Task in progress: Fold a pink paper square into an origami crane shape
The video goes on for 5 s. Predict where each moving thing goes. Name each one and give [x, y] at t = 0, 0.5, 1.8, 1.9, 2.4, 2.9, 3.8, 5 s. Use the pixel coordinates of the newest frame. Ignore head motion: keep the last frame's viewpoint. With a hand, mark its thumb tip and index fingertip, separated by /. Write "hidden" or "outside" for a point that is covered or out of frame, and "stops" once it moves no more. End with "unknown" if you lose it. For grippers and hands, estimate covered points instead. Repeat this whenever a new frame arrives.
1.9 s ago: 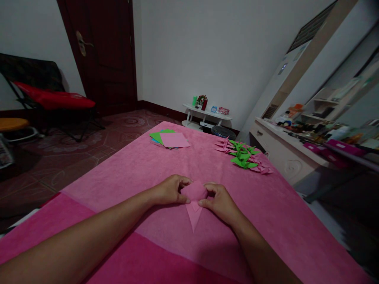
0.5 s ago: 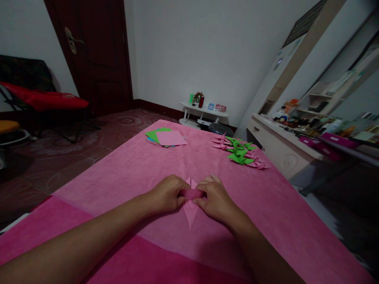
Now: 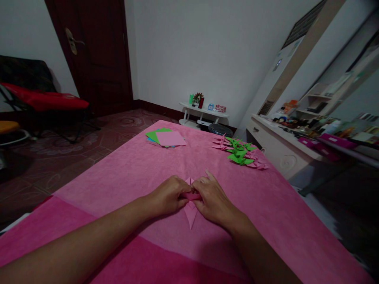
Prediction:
left hand: [189, 199]/[188, 201] [185, 198]/[189, 202] [176, 198]/[179, 201] [176, 197]/[179, 200] [178, 196]/[174, 197] [178, 198]/[179, 200] [179, 199]/[178, 202] [174, 185]/[188, 179]
right hand: [196, 197]/[193, 194] [201, 199]/[194, 196] [208, 198]/[197, 194] [209, 195]/[198, 187] [193, 213]/[182, 205] [204, 221]/[190, 204] [211, 202]/[206, 198] [203, 212]/[192, 213]

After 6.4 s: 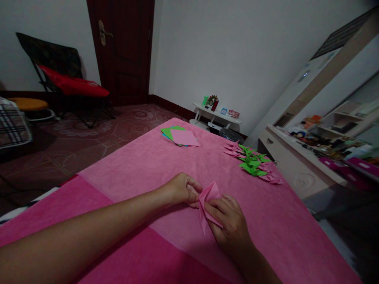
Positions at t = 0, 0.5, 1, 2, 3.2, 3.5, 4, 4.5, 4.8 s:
folded pink origami paper: [207, 203] [207, 203] [207, 203] [206, 196] [206, 208] [208, 209] [208, 218] [206, 219] [207, 214]
right hand: [212, 214]/[201, 208] [211, 216]/[200, 206] [206, 216]/[199, 208] [214, 206]/[216, 197] [221, 214]/[219, 221] [223, 212]/[221, 221] [223, 216]/[220, 224] [223, 216]/[221, 228] [224, 215]/[225, 230]

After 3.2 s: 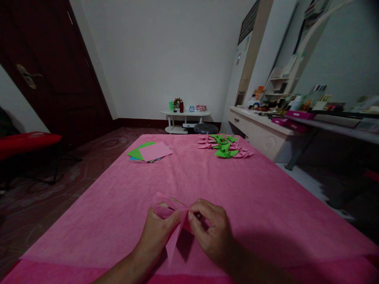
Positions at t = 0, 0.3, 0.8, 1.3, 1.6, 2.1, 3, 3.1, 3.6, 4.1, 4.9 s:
folded pink origami paper: [176, 219] [178, 219] [176, 229] [177, 230] [177, 225] [175, 223] [176, 218] [177, 218] [176, 220] [176, 226] [177, 227]
left hand: [188, 213]/[185, 222] [188, 217]/[182, 222] [186, 219]/[184, 223] [186, 224]/[182, 226] [187, 219]/[180, 223] [187, 218]/[181, 224] [190, 211]/[190, 221] [190, 210]/[191, 220] [189, 211]/[192, 222] [189, 220]/[186, 223] [187, 220]/[187, 224]
right hand: [192, 216]/[191, 225] [191, 214]/[191, 224] [190, 219]/[190, 229] [190, 219]/[192, 233] [190, 217]/[195, 232] [191, 220]/[194, 232] [192, 216]/[195, 226] [193, 215]/[195, 227] [193, 215]/[196, 228] [193, 220]/[194, 229] [194, 223]/[188, 229]

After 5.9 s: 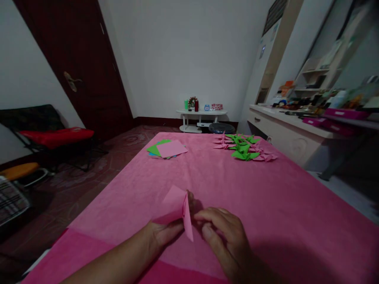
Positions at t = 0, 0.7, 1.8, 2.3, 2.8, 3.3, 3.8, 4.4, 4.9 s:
folded pink origami paper: [181, 209] [183, 225] [201, 228] [196, 220] [195, 221] [192, 219] [197, 216] [193, 221] [194, 221]
left hand: [187, 195]/[183, 202] [189, 223]/[187, 222] [200, 219]/[196, 215] [195, 222]/[194, 216] [195, 221]/[197, 215] [184, 231]/[178, 234] [187, 219]/[183, 222] [178, 263]/[191, 232] [179, 237]/[188, 227]
right hand: [204, 227]/[196, 227] [206, 222]/[200, 219] [203, 218]/[200, 194] [202, 235]/[194, 238] [204, 250]/[191, 238] [198, 252]/[190, 236] [196, 246]/[188, 235] [201, 262]/[189, 240] [203, 263]/[189, 238]

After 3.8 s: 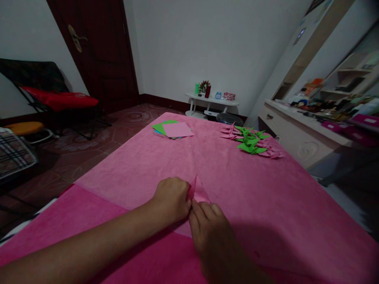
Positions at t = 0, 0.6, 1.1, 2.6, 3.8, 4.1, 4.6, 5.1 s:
folded pink origami paper: [197, 195] [194, 198] [194, 198] [195, 198] [192, 196] [192, 196] [188, 196] [188, 195]
left hand: [188, 196]/[183, 198] [176, 230]/[191, 207] [179, 209]/[189, 202] [188, 196]/[187, 201] [182, 193]/[182, 198] [178, 193]/[182, 197] [183, 193]/[177, 192] [182, 195]/[175, 193]
right hand: [193, 220]/[187, 209] [197, 233]/[187, 213] [198, 234]/[187, 212] [195, 224]/[188, 209] [206, 225]/[188, 203] [206, 226]/[188, 202] [206, 223]/[181, 202] [206, 223]/[182, 202]

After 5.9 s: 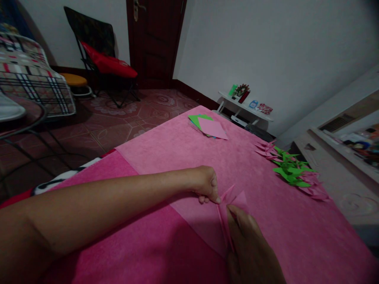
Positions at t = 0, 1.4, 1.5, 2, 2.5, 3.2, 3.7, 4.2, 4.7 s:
folded pink origami paper: [229, 207] [230, 206] [230, 206] [230, 208] [229, 210] [230, 208] [234, 215] [233, 215] [242, 219]
left hand: [224, 205]/[215, 203] [229, 208]/[213, 205] [227, 207]/[213, 204] [227, 206]/[214, 203] [225, 205]/[214, 203] [222, 205]/[215, 206] [223, 202]/[218, 197] [222, 204]/[222, 204] [241, 205]/[233, 204]
right hand: [237, 243]/[223, 208] [235, 242]/[219, 213] [236, 243]/[219, 214] [237, 241]/[220, 217] [236, 243]/[218, 212] [238, 249]/[220, 216] [253, 229]/[246, 209] [235, 205]/[234, 180] [244, 204]/[243, 191]

